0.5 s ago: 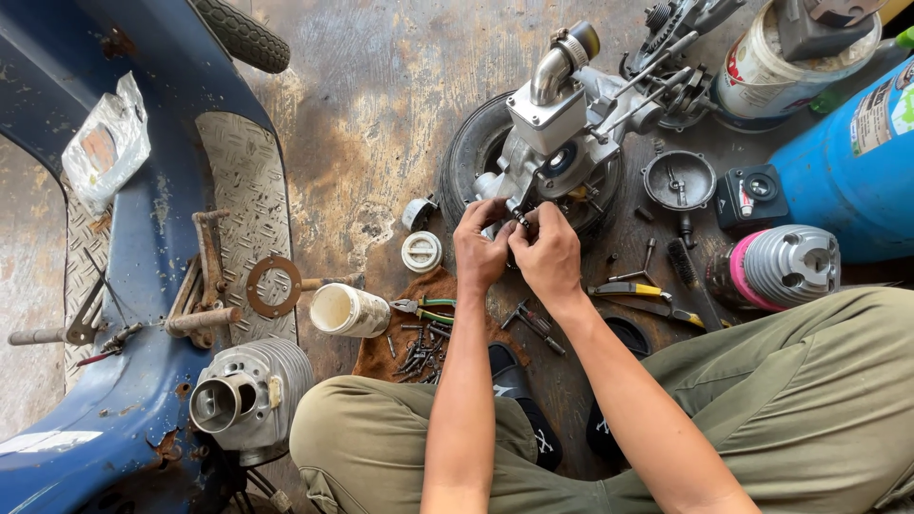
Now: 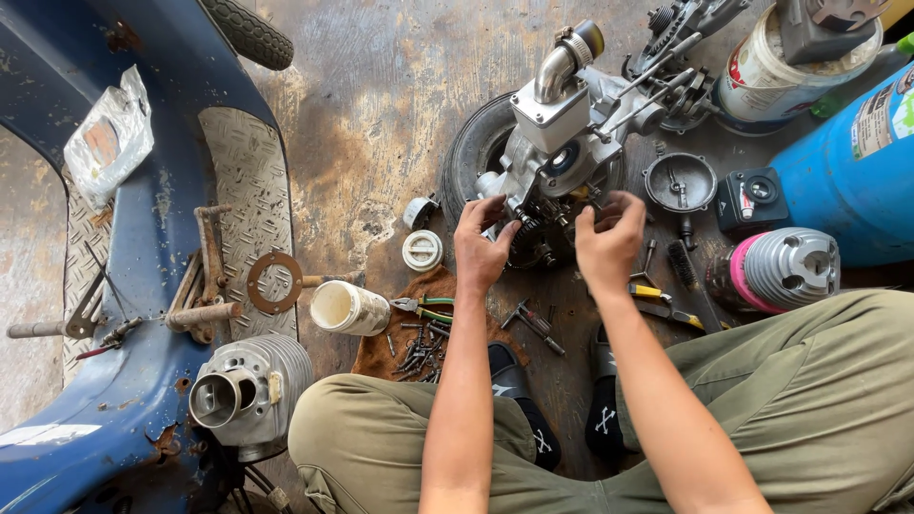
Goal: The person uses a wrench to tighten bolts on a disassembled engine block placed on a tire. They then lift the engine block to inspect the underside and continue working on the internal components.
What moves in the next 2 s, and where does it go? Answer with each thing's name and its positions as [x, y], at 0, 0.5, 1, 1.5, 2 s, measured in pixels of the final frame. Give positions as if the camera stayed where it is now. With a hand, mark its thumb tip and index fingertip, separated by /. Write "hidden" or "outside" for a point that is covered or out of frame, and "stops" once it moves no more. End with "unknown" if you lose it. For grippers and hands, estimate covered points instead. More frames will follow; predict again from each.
right hand: [591, 210]/[612, 196] [587, 194]/[594, 187] [594, 188]/[597, 200] [594, 188]/[596, 204] [604, 177]/[607, 195]

